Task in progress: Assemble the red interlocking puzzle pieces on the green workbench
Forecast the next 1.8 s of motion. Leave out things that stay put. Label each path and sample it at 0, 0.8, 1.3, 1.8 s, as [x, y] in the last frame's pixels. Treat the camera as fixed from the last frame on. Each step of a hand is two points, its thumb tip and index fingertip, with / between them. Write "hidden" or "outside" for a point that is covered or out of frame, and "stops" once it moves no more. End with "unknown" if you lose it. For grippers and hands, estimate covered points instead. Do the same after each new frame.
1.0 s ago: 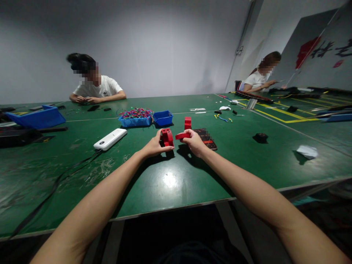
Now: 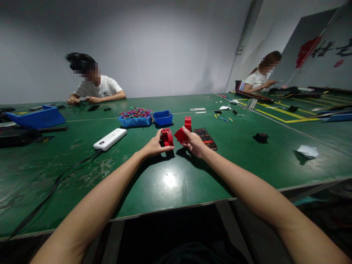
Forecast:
red interlocking puzzle assembly: [167, 138] [167, 138] [170, 141] [174, 142]
red puzzle piece: [181, 136] [178, 135] [174, 147] [178, 145]
left hand: [173, 149]/[167, 130] [173, 149]/[168, 130] [178, 155]/[174, 134] [183, 156]/[177, 136]
right hand: [181, 127]/[179, 135] [175, 142]/[177, 130] [169, 155]/[168, 142] [168, 153]/[173, 142]

